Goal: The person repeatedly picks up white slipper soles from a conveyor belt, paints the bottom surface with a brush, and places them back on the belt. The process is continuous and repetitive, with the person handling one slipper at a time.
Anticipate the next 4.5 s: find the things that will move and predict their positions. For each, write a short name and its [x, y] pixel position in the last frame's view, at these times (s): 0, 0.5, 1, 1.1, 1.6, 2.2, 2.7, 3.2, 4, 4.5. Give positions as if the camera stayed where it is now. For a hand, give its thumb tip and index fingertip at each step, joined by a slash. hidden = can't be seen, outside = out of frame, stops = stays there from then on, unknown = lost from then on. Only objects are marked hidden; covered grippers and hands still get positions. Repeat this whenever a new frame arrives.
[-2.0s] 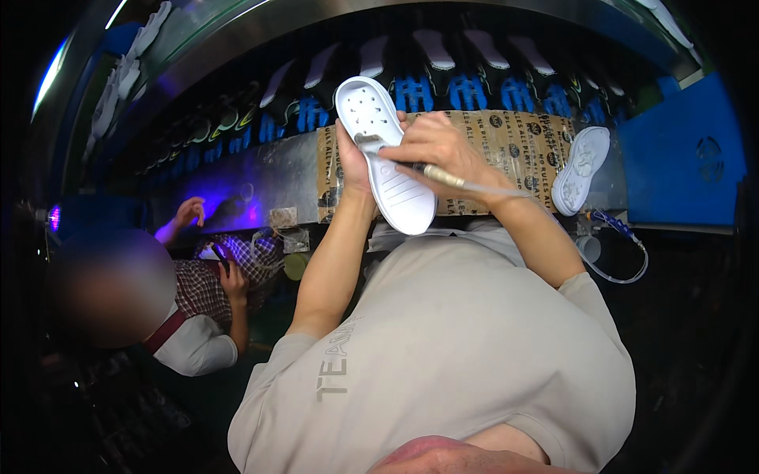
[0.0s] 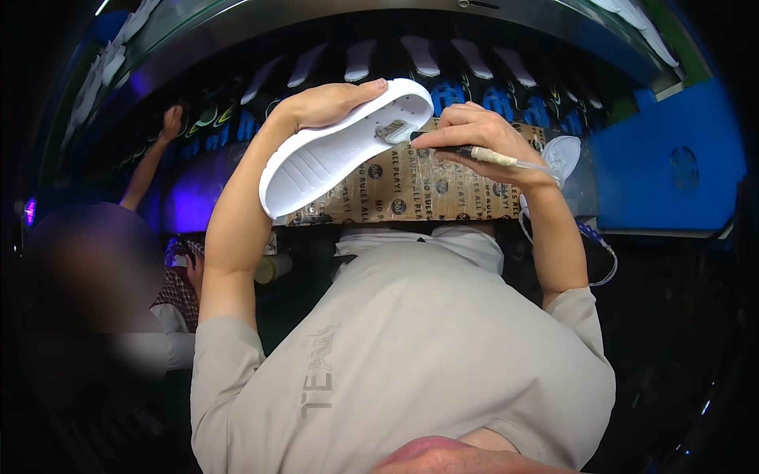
black brush with feed tube: [453, 148] [507, 115] [470, 162] [469, 163] [453, 156] [469, 129] [379, 162] [382, 153] [386, 175] [416, 177]
white slipper sole: [344, 145] [370, 80] outside stops
white slipper sole: hidden hidden hidden hidden [125, 49] [298, 132] [379, 186] [352, 155] [360, 91] [386, 126]
left hand: [388, 84]/[385, 108] [365, 12]/[409, 35] outside outside [126, 68]/[106, 83] [243, 124]/[265, 96] [332, 142]/[373, 129] [306, 113]/[351, 98] [307, 40]/[363, 48] [407, 76]/[397, 94]
right hand: [437, 164]/[416, 146] [497, 129]/[492, 105] [460, 172]/[454, 152] [459, 173]/[453, 153] [441, 166]/[434, 145] [464, 134]/[458, 117] [372, 160]/[363, 147] [367, 175]/[352, 158] [379, 204]/[363, 189] [411, 197]/[390, 184]

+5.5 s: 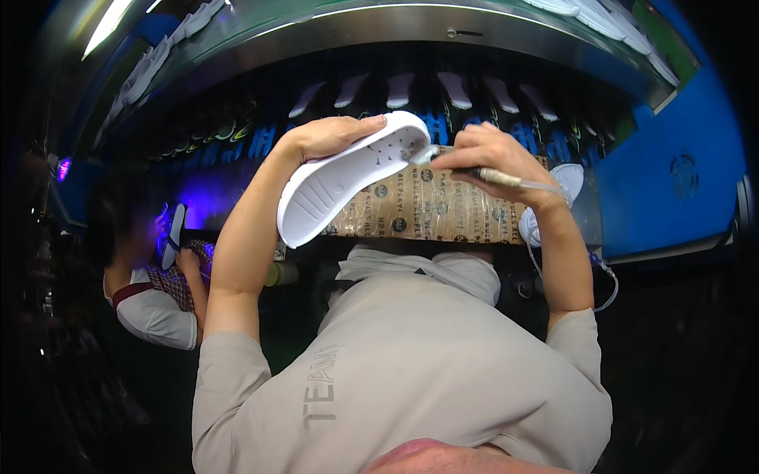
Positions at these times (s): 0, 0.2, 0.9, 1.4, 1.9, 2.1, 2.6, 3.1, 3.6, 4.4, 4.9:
black brush with feed tube: [463, 168] [495, 160] [457, 181] [448, 194] [442, 184] [450, 179] [466, 169] [389, 177] [375, 191] [396, 201] [406, 186]
white slipper sole: [350, 174] [363, 129] outside stops
white slipper sole: hidden hidden [209, 8] [205, 14] [208, 24] [235, 29] [368, 223] [379, 196] [355, 173] [366, 132] [392, 152]
left hand: [390, 120]/[381, 146] [367, 54]/[395, 78] [235, 14]/[224, 15] [191, 38]/[186, 28] [206, 42]/[187, 49] [191, 64]/[186, 59] [328, 174]/[370, 168] [344, 157]/[380, 148] [317, 138]/[360, 124] [346, 73]/[376, 67] [404, 106]/[398, 105]
right hand: [449, 182]/[435, 170] [478, 174]/[470, 152] [449, 185]/[447, 170] [442, 199]/[439, 182] [435, 186]/[434, 171] [440, 181]/[440, 167] [450, 169]/[446, 158] [381, 180]/[373, 166] [368, 200]/[357, 186] [390, 214]/[372, 203] [408, 197]/[389, 184]

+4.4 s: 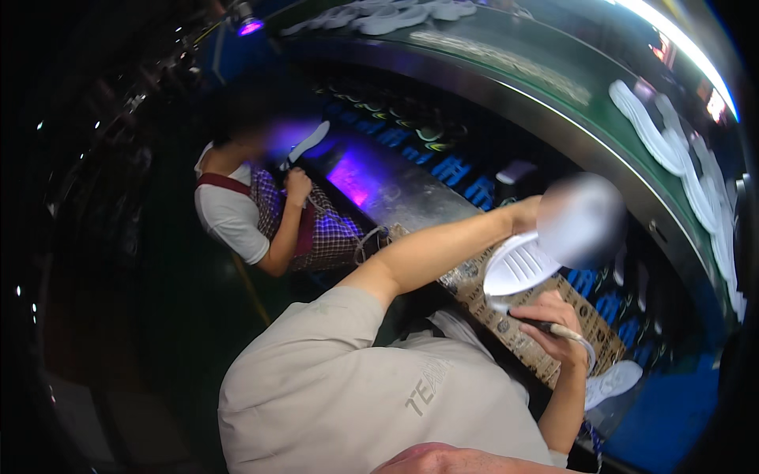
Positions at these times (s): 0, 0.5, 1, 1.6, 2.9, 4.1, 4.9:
black brush with feed tube: [536, 322] [547, 315] [563, 316] [577, 323] [569, 333] [562, 326] [560, 312]
white slipper sole: [543, 243] [539, 267] [520, 262] [515, 264] [677, 176] [714, 264] [714, 264]
left hand: [573, 195]/[591, 205] [584, 249]/[577, 240] [572, 255]/[581, 244] [556, 241]/[540, 254] [644, 143]/[679, 183] [373, 28]/[364, 20] [502, 257]/[532, 283]
right hand: [524, 327]/[521, 310] [541, 322]/[538, 304] [559, 320]/[555, 305] [562, 325]/[565, 307] [564, 327]/[569, 319] [557, 324]/[565, 315] [552, 309]/[556, 296]

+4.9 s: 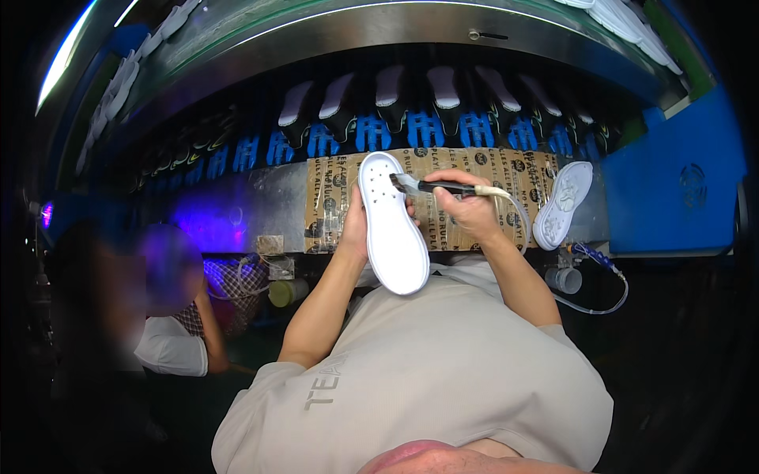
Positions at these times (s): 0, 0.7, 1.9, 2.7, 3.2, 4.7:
black brush with feed tube: [445, 187] [411, 187] [416, 229] [461, 196] [482, 172] [468, 196]
white slipper sole: [391, 223] [386, 202] [365, 132] [379, 179] [388, 173] outside
left hand: [355, 185]/[403, 181] [349, 161]/[390, 148] [392, 81]/[427, 112] [424, 132]/[412, 150] [409, 132]/[396, 143] [175, 32]/[175, 19]
right hand: [434, 191]/[429, 177] [398, 200]/[389, 183] [410, 250]/[395, 240] [445, 216]/[428, 203] [469, 187]/[453, 175] [460, 199]/[459, 183]

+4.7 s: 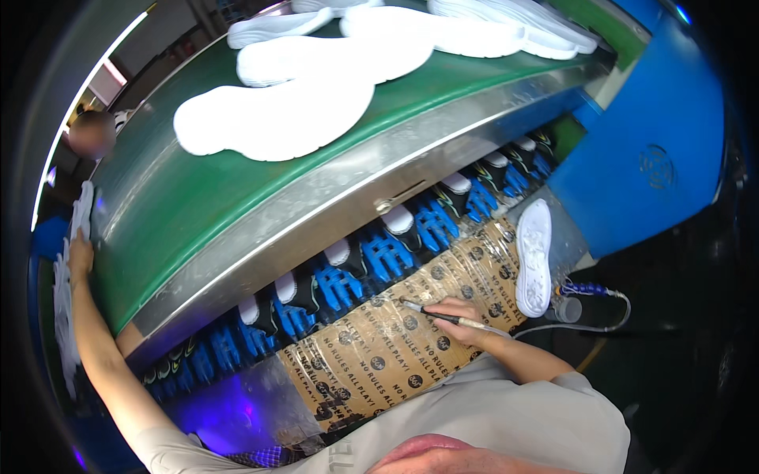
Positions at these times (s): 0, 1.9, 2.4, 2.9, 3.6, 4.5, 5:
black brush with feed tube: [442, 315] [397, 370] [403, 400] [421, 414] [439, 387] [464, 371] [428, 391]
white slipper sole: [82, 216] [379, 351] [340, 345] [312, 323] [371, 323] [338, 351] [340, 331]
left hand: [83, 242]/[77, 225] [327, 355]/[363, 325] [289, 356]/[336, 331] [249, 344]/[313, 320] [389, 315]/[380, 309] [343, 332]/[351, 330] [319, 323]/[355, 311]
right hand: [436, 322]/[427, 308] [393, 378]/[375, 373] [397, 407]/[381, 406] [422, 434]/[403, 432] [437, 405]/[418, 408] [451, 386]/[431, 381] [421, 408]/[402, 397]

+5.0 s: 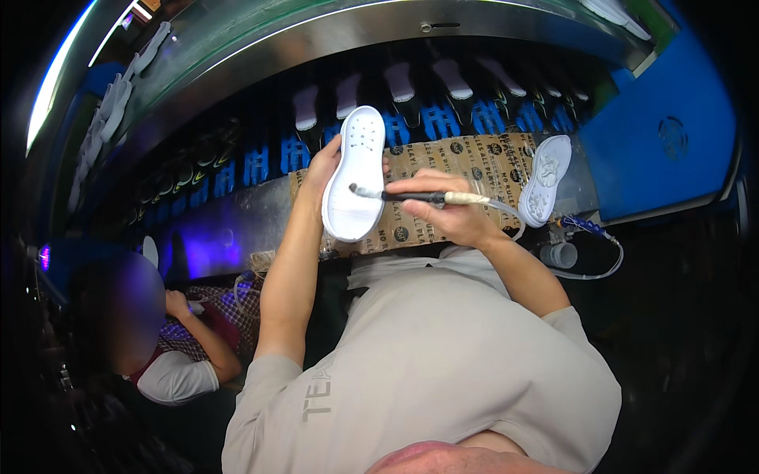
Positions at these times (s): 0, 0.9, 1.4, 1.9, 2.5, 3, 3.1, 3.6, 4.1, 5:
black brush with feed tube: [417, 196] [473, 179] [473, 186] [467, 183] [462, 168] [377, 190] [389, 181] [383, 224] [381, 231] [396, 185]
white slipper sole: [355, 173] outside outside outside hidden hidden hidden hidden hidden hidden
white slipper sole: hidden hidden [124, 97] [128, 98] [366, 231] [383, 212] [373, 207] [351, 189] [321, 150] [363, 169]
left hand: [344, 138]/[377, 140] outside [127, 113]/[103, 124] [118, 125]/[105, 137] [311, 183]/[355, 171] [330, 178]/[371, 163] [325, 173]/[368, 159] [306, 155]/[351, 136] [269, 115]/[323, 98] [392, 110]/[389, 128]
right hand: [405, 212]/[392, 192] [467, 180]/[466, 171] [465, 187]/[464, 176] [459, 185]/[459, 173] [452, 170]/[447, 161] [371, 193]/[361, 178] [376, 194]/[364, 180] [372, 232]/[358, 221] [370, 245]/[355, 237] [390, 209]/[370, 198]

